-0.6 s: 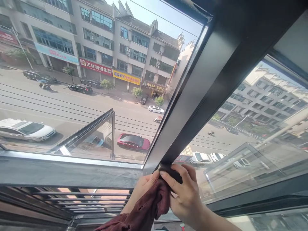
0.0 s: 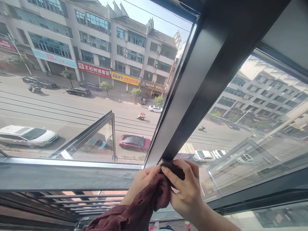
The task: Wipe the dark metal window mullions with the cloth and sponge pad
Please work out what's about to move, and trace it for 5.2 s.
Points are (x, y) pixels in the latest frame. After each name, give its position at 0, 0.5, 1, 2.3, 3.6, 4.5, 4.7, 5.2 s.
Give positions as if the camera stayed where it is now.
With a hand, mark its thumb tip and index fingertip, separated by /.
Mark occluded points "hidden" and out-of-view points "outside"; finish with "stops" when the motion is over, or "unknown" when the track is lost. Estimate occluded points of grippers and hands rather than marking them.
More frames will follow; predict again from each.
maroon cloth: (144, 205) (146, 207) (145, 211) (144, 215) (159, 206) (149, 208) (143, 215) (138, 214)
dark sponge pad: (172, 169) (167, 175) (164, 180) (178, 176) (182, 177) (176, 173) (172, 180) (172, 174)
left hand: (160, 173)/(160, 185) (156, 174)/(155, 187) (154, 174)/(153, 186) (154, 172)/(154, 177) (159, 170)/(150, 171) (155, 170)/(149, 174) (151, 172)/(146, 178) (137, 175)/(130, 176)
right hand: (172, 186)/(163, 175) (168, 186)/(159, 177) (168, 186)/(157, 177) (179, 184)/(180, 171) (180, 185)/(183, 171) (174, 179)/(169, 179) (172, 181)/(166, 181) (175, 182)/(168, 179)

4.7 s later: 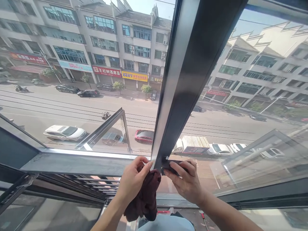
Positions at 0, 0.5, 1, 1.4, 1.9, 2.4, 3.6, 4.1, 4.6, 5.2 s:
maroon cloth: (145, 196) (139, 194) (161, 173) (156, 177) (158, 175) (149, 181) hidden hidden (182, 122) (168, 186)
dark sponge pad: (173, 167) (173, 163) (192, 169) (192, 165) (184, 166) (175, 158) (225, 153) (222, 149) (238, 159) (216, 161)
left hand: (153, 160)/(149, 165) (136, 162)/(133, 163) (161, 164)/(162, 162) (162, 162)/(160, 163) (162, 161)/(155, 166) (147, 162)/(149, 160) unknown
right hand: (174, 169)/(167, 169) (177, 170)/(168, 166) (194, 177)/(192, 165) (192, 171)/(192, 159) (184, 173)/(183, 165) (174, 166)/(169, 164) (222, 158)/(223, 148) (222, 155)/(224, 145) (236, 166)/(245, 155) (217, 169)/(218, 157)

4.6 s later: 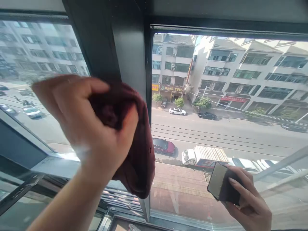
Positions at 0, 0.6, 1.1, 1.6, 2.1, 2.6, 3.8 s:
maroon cloth: (132, 138) (140, 207) (136, 205) outside (95, 216) hidden (138, 194)
dark sponge pad: (224, 184) (200, 183) (187, 188) (174, 192) (172, 187) (171, 190) (169, 191)
left hand: (126, 117)/(111, 103) (134, 184)/(135, 178) (135, 184)/(133, 183) (116, 211)/(121, 203) (89, 209)/(83, 210) unknown
right hand: (224, 193)/(230, 181) (203, 193)/(201, 178) (190, 198)/(187, 182) (174, 204)/(171, 184) (172, 201)/(168, 181) (172, 201)/(168, 182) (170, 207)/(166, 185)

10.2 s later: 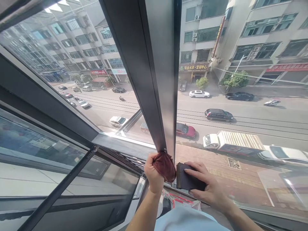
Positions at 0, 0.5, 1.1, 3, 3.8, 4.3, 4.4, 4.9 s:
maroon cloth: (165, 167) (164, 167) (167, 154) (161, 167) (147, 189) (145, 189) (146, 189) (143, 187)
dark sponge pad: (190, 178) (190, 174) (191, 175) (194, 173) (171, 160) (163, 166) (165, 169) (169, 165)
left hand: (165, 157)/(162, 156) (163, 157)/(161, 156) (172, 151)/(169, 146) (162, 174)/(167, 168) (146, 180)/(149, 181) (146, 180)/(148, 181) (146, 180)/(148, 181) (144, 181)/(146, 181)
right hand: (193, 188)/(184, 170) (192, 184)/(185, 167) (192, 184)/(187, 167) (194, 183)/(189, 167) (169, 168)/(162, 166) (167, 171)/(162, 169) (168, 172)/(162, 170) (170, 174)/(165, 171)

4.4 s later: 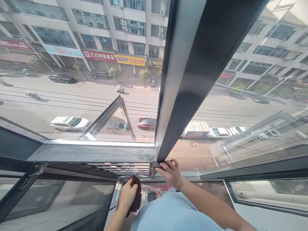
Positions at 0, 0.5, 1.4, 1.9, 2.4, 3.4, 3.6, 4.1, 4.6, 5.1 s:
maroon cloth: (135, 194) (132, 194) (130, 195) (128, 198) (127, 201) (129, 198) (129, 197) (128, 198) (131, 190) (131, 192)
dark sponge pad: (158, 166) (160, 160) (160, 168) (159, 169) (160, 168) (160, 168) (159, 167) (162, 165) (163, 161) (161, 151)
left hand: (134, 185)/(136, 185) (131, 187)/(133, 187) (128, 187)/(130, 186) (127, 187)/(129, 187) (125, 189)/(128, 189) (128, 186)/(129, 185) (128, 186)/(130, 186) (127, 187)/(129, 187) (129, 181)/(131, 180) (127, 181)/(129, 181)
right hand: (161, 168)/(156, 168) (162, 168)/(157, 168) (163, 172)/(157, 169) (162, 172)/(156, 168) (163, 171)/(157, 168) (163, 168)/(157, 169) (162, 169)/(156, 170) (165, 165)/(159, 166) (165, 161)/(159, 162) (163, 156)/(157, 156)

